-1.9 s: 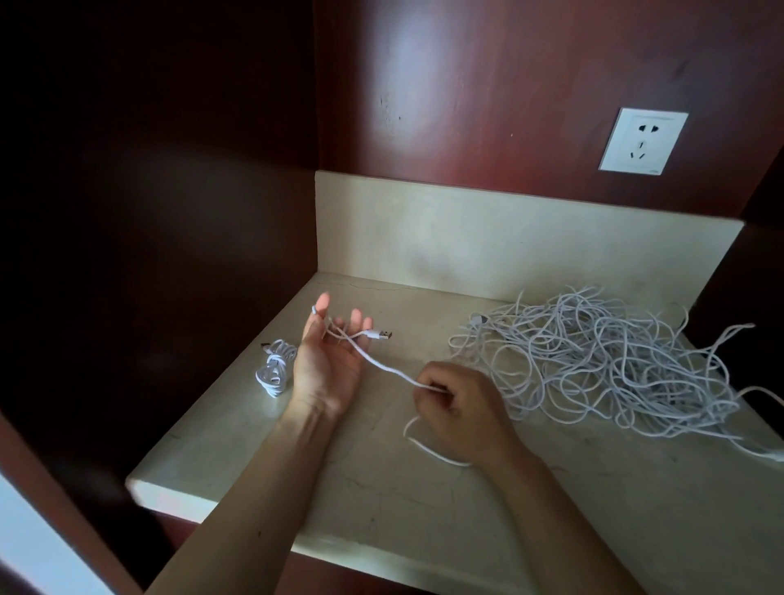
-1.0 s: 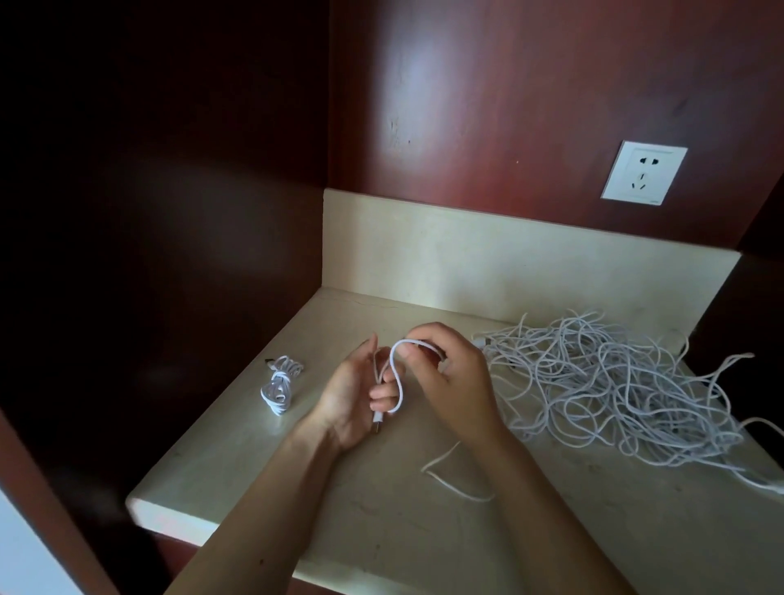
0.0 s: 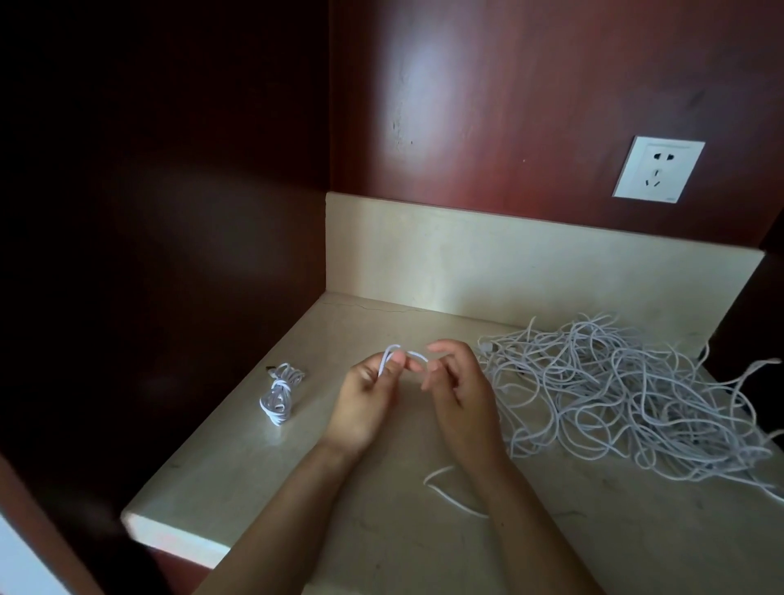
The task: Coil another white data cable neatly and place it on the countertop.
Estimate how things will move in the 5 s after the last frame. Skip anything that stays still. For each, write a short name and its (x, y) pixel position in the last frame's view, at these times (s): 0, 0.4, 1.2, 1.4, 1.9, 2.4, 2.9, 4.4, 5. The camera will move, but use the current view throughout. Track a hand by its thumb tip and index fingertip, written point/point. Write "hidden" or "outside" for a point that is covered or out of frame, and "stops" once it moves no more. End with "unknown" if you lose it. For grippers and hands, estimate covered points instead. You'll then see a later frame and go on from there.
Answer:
white data cable: (392, 353) (354, 354) (391, 377) (395, 391) (391, 372) (431, 256) (419, 225) (328, 245) (429, 389)
left hand: (402, 351)/(421, 371) (333, 326)/(364, 325) (399, 361)/(395, 385) (413, 370)/(419, 375) (421, 372)/(408, 391) (473, 251)/(495, 258) (442, 207)/(474, 230) (343, 244)/(356, 264) (465, 334)/(444, 389)
right hand: (434, 363)/(427, 352) (415, 380)/(403, 372) (413, 365)/(402, 369) (415, 365)/(403, 361) (413, 382)/(400, 345) (485, 331)/(469, 328) (469, 308)/(464, 296) (443, 368)/(445, 380) (455, 337)/(458, 345)

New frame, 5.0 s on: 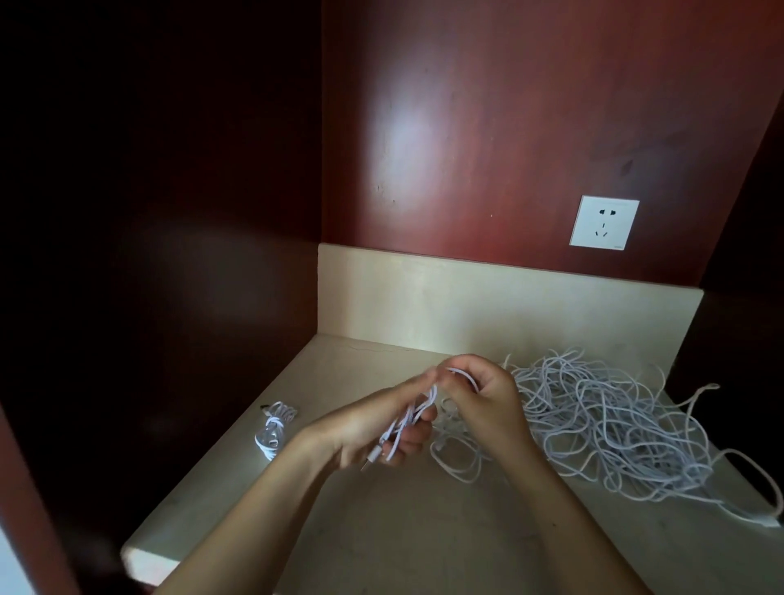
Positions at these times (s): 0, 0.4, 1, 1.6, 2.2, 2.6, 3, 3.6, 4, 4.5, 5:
white data cable: (409, 417) (389, 359) (359, 374) (375, 363) (422, 404) (400, 394) (362, 400) (395, 422) (415, 439) (376, 387) (343, 369)
left hand: (439, 367)/(422, 416) (400, 350)/(425, 384) (337, 310)/(354, 335) (390, 357)/(394, 389) (448, 382)/(425, 424) (394, 353)/(433, 364) (339, 344)/(357, 359) (407, 393)/(405, 422) (434, 377)/(430, 440) (363, 348)/(400, 365) (359, 358)/(362, 394)
right hand: (431, 370)/(434, 377) (451, 366)/(448, 359) (403, 431)/(407, 442) (433, 381)/(436, 398) (438, 369)/(433, 379) (428, 395)/(429, 394) (411, 440)/(412, 445) (415, 395)/(410, 403) (432, 386)/(432, 389) (423, 414)/(424, 431) (433, 411)/(444, 438)

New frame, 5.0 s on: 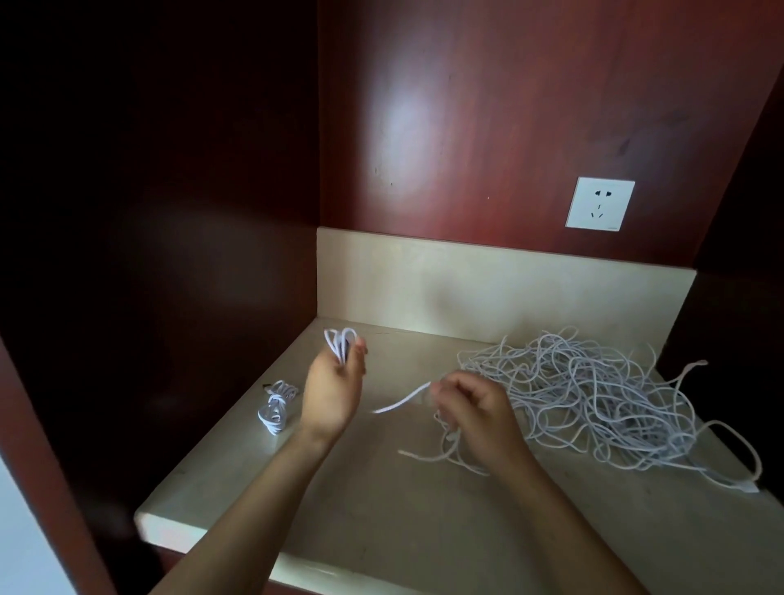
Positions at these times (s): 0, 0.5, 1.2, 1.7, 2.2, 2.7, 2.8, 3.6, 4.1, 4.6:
white data cable: (342, 346) (381, 391) (394, 387) (391, 375) (389, 373) (394, 394) (395, 395) (395, 377) (396, 386) (380, 370)
left hand: (358, 336)/(361, 370) (420, 396)/(391, 411) (415, 377)/(428, 381) (409, 378)/(413, 392) (408, 370)/(413, 383) (408, 424)/(411, 367) (409, 425)/(401, 353) (380, 347)/(377, 376) (385, 361)/(373, 387) (363, 341)/(354, 371)
right hand: (429, 384)/(439, 410) (448, 387)/(443, 407) (445, 378)/(440, 366) (418, 363)/(415, 367) (411, 365)/(409, 369) (398, 393)/(396, 373) (399, 393)/(397, 384) (410, 375)/(421, 381) (417, 367)/(415, 375) (384, 406)/(377, 424)

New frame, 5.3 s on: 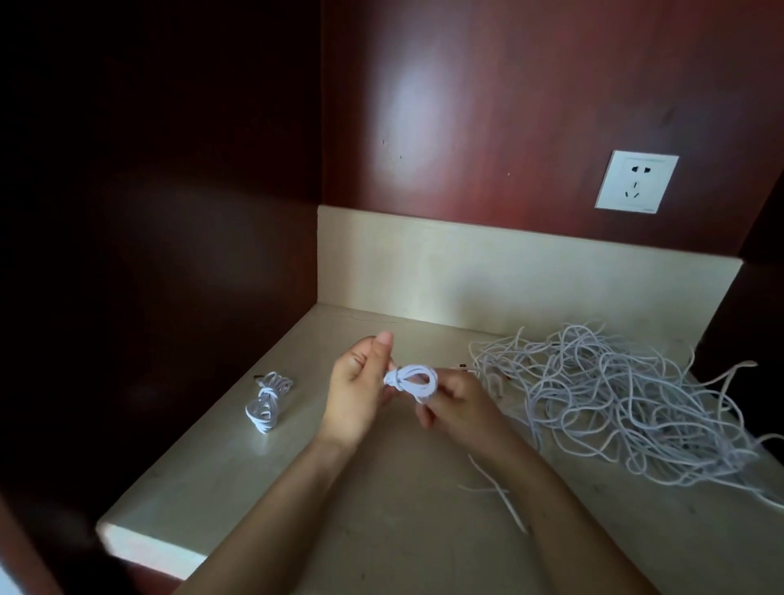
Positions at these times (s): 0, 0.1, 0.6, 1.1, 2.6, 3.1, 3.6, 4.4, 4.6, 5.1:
white data cable: (408, 380) (400, 373) (423, 403) (392, 369) (429, 400) (407, 374) (400, 396) (390, 382) (403, 404) (391, 375)
left hand: (386, 332)/(387, 373) (373, 327)/(371, 364) (424, 351)/(401, 390) (358, 321)/(365, 362) (404, 348)/(405, 403) (376, 335)/(379, 367) (397, 357)/(384, 348) (371, 340)/(361, 337) (396, 360)/(382, 346) (355, 333)/(364, 328)
right hand: (409, 386)/(407, 410) (390, 396)/(408, 436) (427, 361)/(429, 379) (369, 420)/(393, 452) (425, 351)/(424, 373) (399, 393)/(389, 408) (405, 385)/(396, 395) (370, 414)/(395, 439) (401, 382)/(403, 397) (383, 398)/(403, 424)

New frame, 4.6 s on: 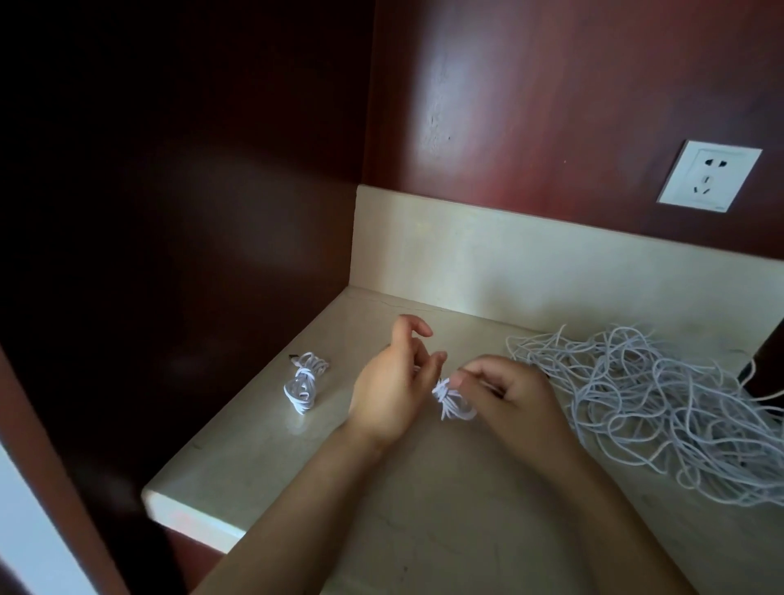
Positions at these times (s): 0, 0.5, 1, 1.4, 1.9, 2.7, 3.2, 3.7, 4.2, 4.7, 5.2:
white data cable: (448, 396) (437, 365) (455, 353) (462, 353) (443, 353) (455, 355) (440, 375) (451, 363) (466, 366) (458, 375) (456, 364)
left hand: (441, 350)/(427, 335) (401, 320)/(411, 315) (436, 330)/(461, 354) (459, 341)/(472, 360) (449, 347)/(447, 336) (442, 351)/(462, 353) (457, 370)/(466, 353) (459, 372)/(454, 356) (474, 376)/(464, 356) (478, 381)/(465, 359) (467, 360)/(473, 358)
right hand: (451, 374)/(450, 389) (426, 388)/(448, 418) (457, 356)/(446, 382) (471, 354)/(463, 379) (466, 360)/(457, 378) (465, 363)/(460, 355) (454, 368)/(451, 374) (459, 366)/(467, 384) (472, 354)/(480, 374) (461, 358)/(472, 378) (491, 349)/(477, 349)

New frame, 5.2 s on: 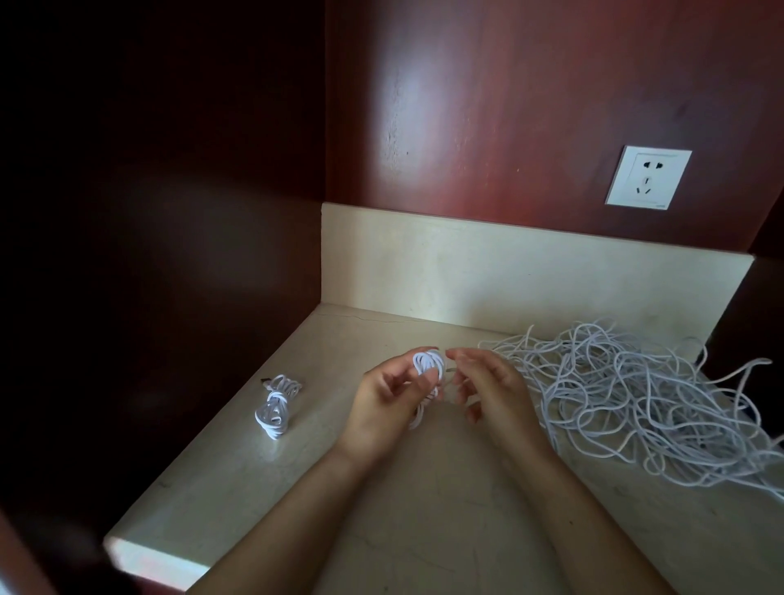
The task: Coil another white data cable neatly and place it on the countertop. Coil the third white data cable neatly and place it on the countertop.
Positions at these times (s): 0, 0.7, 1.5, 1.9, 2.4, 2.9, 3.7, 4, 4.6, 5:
white data cable: (426, 374) (430, 395) (336, 378) (317, 379) (319, 396) stops
white data cable: hidden hidden hidden hidden hidden (488, 383) (444, 345) (432, 351) (445, 335) (416, 382)
left hand: (436, 370)/(443, 367) (451, 393)/(436, 386) (334, 390)/(334, 371) (316, 407)/(308, 414) (420, 377)/(420, 364) (470, 375)/(466, 373) (413, 301)/(447, 300) (373, 288)/(400, 275) (414, 320)/(422, 330) (368, 299)/(387, 315)
right hand: (460, 356)/(446, 358) (443, 368)/(435, 370) (346, 363)/(336, 362) (316, 370)/(313, 375) (450, 367)/(434, 360) (497, 383)/(483, 381) (443, 374)/(435, 365) (465, 397)/(471, 359) (447, 375)/(440, 372) (432, 395)/(434, 405)

